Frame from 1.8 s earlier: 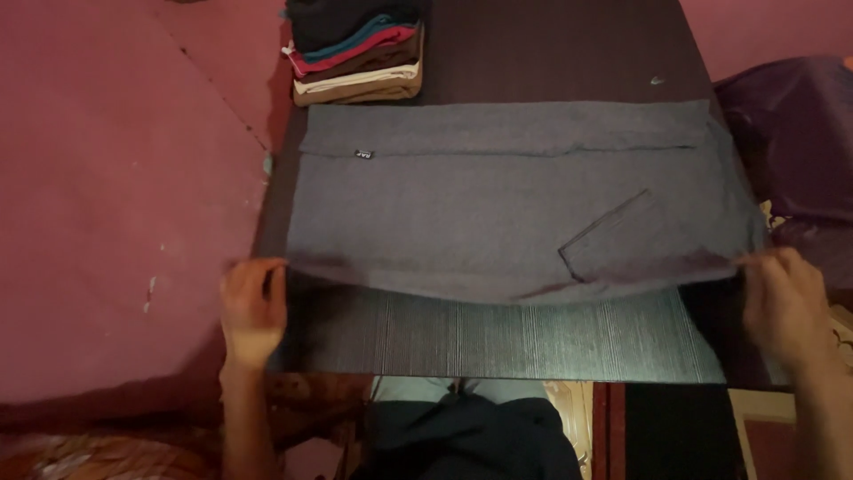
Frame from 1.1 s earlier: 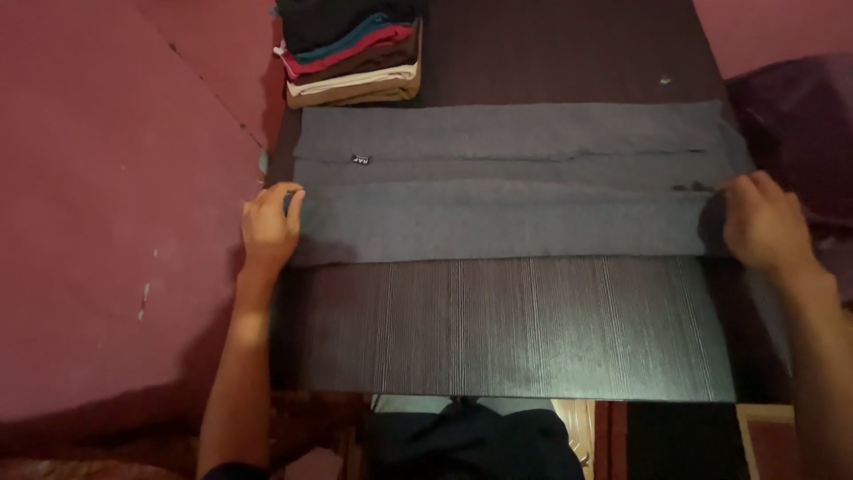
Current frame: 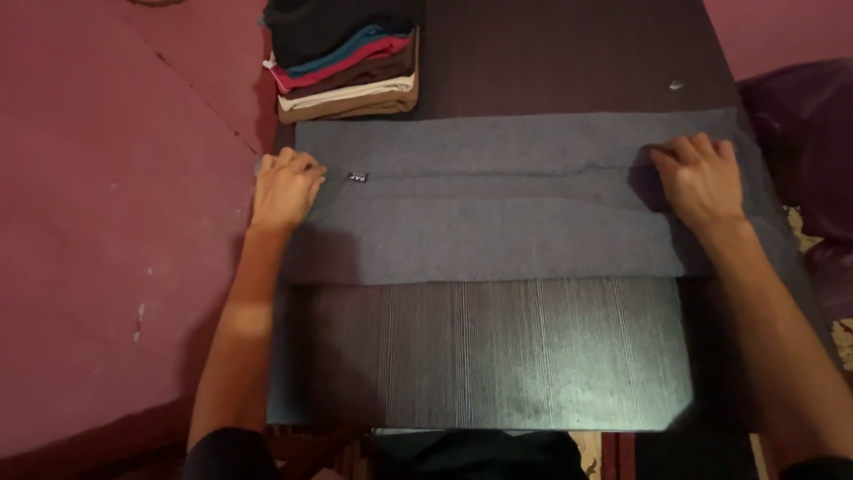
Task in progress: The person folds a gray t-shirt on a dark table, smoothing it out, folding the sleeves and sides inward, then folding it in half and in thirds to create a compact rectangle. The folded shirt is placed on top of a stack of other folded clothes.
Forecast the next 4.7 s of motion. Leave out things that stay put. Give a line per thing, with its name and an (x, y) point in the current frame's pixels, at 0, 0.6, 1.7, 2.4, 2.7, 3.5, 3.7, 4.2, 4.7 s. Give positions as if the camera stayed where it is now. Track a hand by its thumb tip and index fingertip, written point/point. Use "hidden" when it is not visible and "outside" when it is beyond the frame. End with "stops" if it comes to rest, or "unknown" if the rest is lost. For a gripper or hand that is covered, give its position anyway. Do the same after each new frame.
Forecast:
left hand: (320, 178)/(322, 171) (299, 171)/(299, 173) (293, 193)/(291, 193) (482, 232)/(466, 179) (476, 231)/(458, 177) (340, 226)/(303, 180) (345, 219)/(320, 177) (401, 224)/(410, 205) (406, 261)/(415, 238)
right hand: (663, 160)/(658, 148) (709, 161)/(699, 151) (694, 189)/(686, 179) (593, 218)/(614, 178) (615, 212)/(633, 168) (637, 215)/(660, 175) (638, 214)/(663, 175) (588, 217)/(625, 187) (581, 191)/(611, 177)

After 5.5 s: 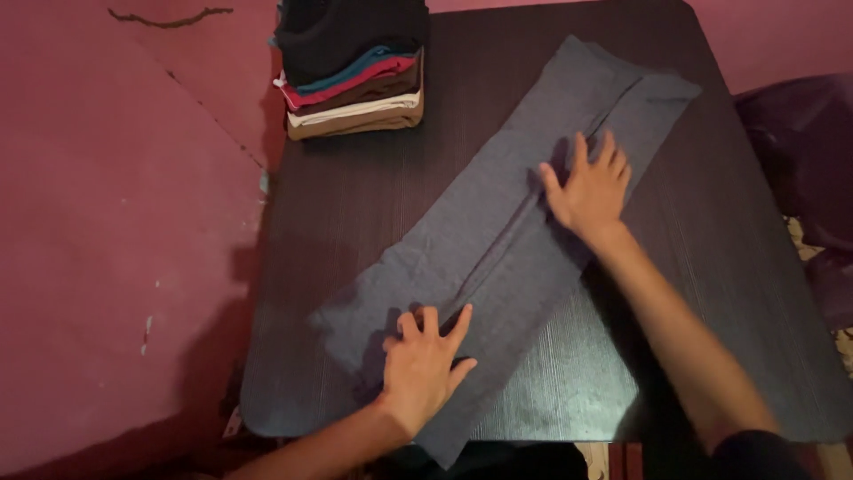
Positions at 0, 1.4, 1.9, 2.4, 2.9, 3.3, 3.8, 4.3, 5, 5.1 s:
gray t-shirt: (513, 229) (525, 202) (524, 206) (522, 207) (526, 220) (526, 220) (534, 228) (537, 229) (532, 233) (531, 234)
left hand: (471, 356)/(462, 306) (553, 405)/(578, 387) (550, 421)/(589, 391) (562, 448)/(586, 380) (561, 433)/(563, 378) (506, 455)/(507, 402) (516, 429)/(518, 416) (526, 414)/(536, 392) (521, 404)/(527, 395) (520, 408)/(522, 408)
right hand: (544, 166)/(582, 136) (507, 159)/(517, 121) (506, 155)/(515, 117) (520, 174)/(527, 148) (557, 324)/(547, 279) (541, 446)/(536, 374) (557, 427)/(540, 397) (563, 406)/(550, 389) (564, 413)/(548, 394) (569, 417)/(550, 396)

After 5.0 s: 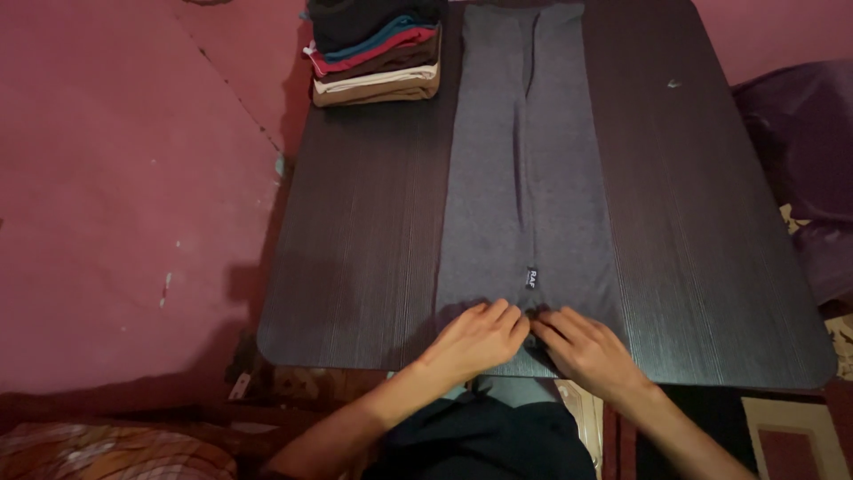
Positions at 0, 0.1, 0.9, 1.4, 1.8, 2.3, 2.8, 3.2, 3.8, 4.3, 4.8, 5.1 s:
gray t-shirt: (526, 180) (526, 181) (524, 185) (522, 160) (526, 164) (526, 156) (527, 147) (527, 147) (530, 153) (529, 199) (531, 252) (532, 257)
left hand: (509, 327)/(515, 319) (508, 330)/(510, 331) (504, 288)/(511, 259) (488, 142)/(493, 119) (473, 151)/(473, 137) (471, 130)/(469, 118) (528, 208)/(512, 169) (534, 224)/(512, 178) (499, 228)/(475, 183) (496, 283)/(472, 232) (496, 346)/(474, 291) (501, 405)/(488, 326)
right hand: (548, 339)/(534, 321) (552, 344)/(536, 325) (570, 278)/(573, 277) (550, 140)/(551, 141) (570, 164)/(570, 143) (561, 135)/(568, 126) (526, 200)/(538, 164) (527, 206)/(540, 172) (554, 208)/(581, 176) (554, 264)/(580, 222) (559, 328)/(585, 277) (556, 369)/(573, 316)

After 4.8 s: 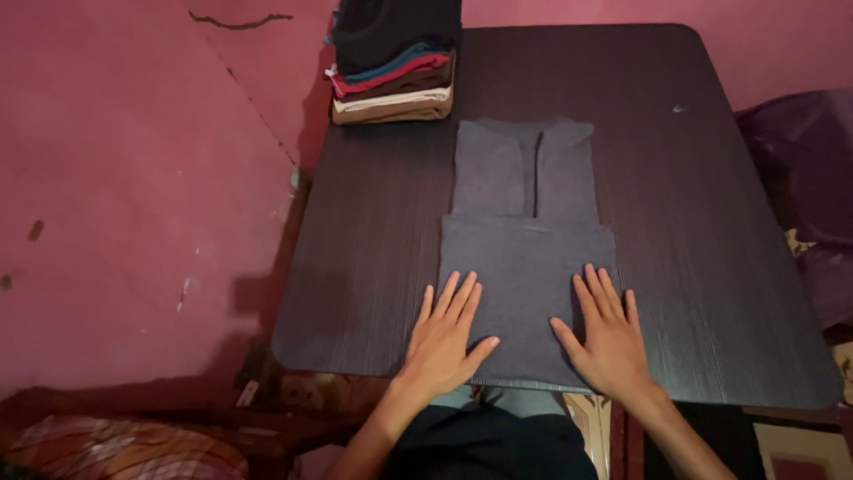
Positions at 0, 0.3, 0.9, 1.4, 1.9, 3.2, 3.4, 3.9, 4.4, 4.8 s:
gray t-shirt: (528, 251) (529, 254) (521, 269) (527, 248) (534, 209) (522, 206) stops
left hand: (494, 338)/(474, 286) (498, 391)/(487, 319) (440, 398)/(470, 359) (460, 299)/(467, 286) (470, 155)/(468, 153) (521, 257)/(500, 211) (518, 257)/(496, 214) (522, 224)/(493, 187) (535, 189)/(515, 158) (487, 176)/(465, 151)
right hand: (555, 325)/(580, 278) (552, 363)/(569, 313) (606, 413)/(572, 368) (643, 335)/(631, 322) (603, 170)/(603, 173) (529, 262)/(558, 221) (527, 262)/(558, 222) (530, 224)/(559, 194) (517, 192)/(533, 162) (569, 179)/(599, 161)

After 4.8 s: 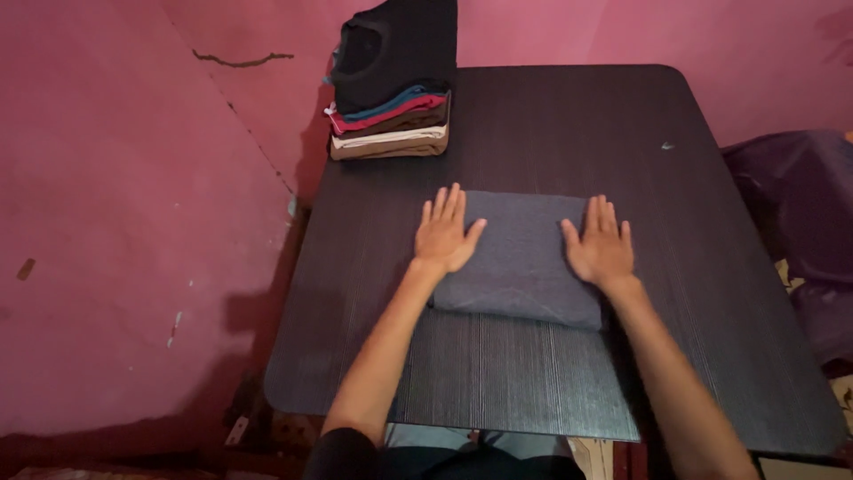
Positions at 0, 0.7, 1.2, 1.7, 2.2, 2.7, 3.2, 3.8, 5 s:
gray t-shirt: (520, 257) (520, 257) (520, 257) (510, 262) (515, 285) (524, 294) (523, 293) (523, 292) (535, 151)
left hand: (483, 222)/(461, 196) (510, 288)/(496, 246) (478, 292)/(468, 251) (484, 304)/(465, 265) (530, 358)/(494, 327) (559, 377)/(527, 352) (466, 275)/(429, 245) (466, 289)/(447, 247) (460, 175)/(440, 110)
right hand: (564, 223)/(593, 204) (525, 282)/(542, 247) (556, 301)/(569, 267) (563, 293)/(584, 259) (573, 260)/(618, 231) (561, 247)/(585, 216) (568, 255)/(591, 255) (568, 282)/(587, 253) (598, 175)/(608, 135)

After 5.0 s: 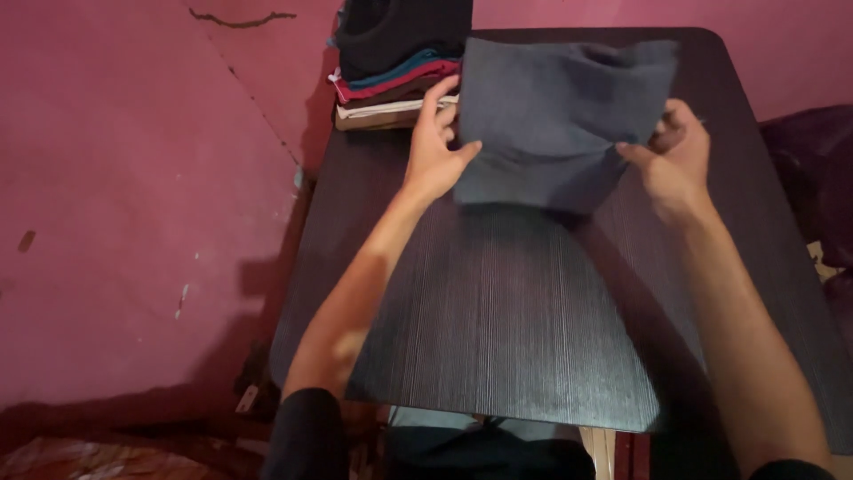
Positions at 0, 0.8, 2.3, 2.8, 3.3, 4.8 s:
gray t-shirt: (557, 127) (529, 245) (484, 249) (440, 213) (433, 204) (411, 16)
left hand: (475, 152)/(456, 80) (498, 256)/(498, 214) (451, 263)/(439, 224) (412, 230)/(398, 194) (400, 206)/(377, 191) (376, 21)/outside
right hand: (624, 154)/(638, 110) (560, 261)/(570, 222) (512, 263)/(530, 224) (469, 214)/(485, 181) (470, 196)/(484, 167) outside

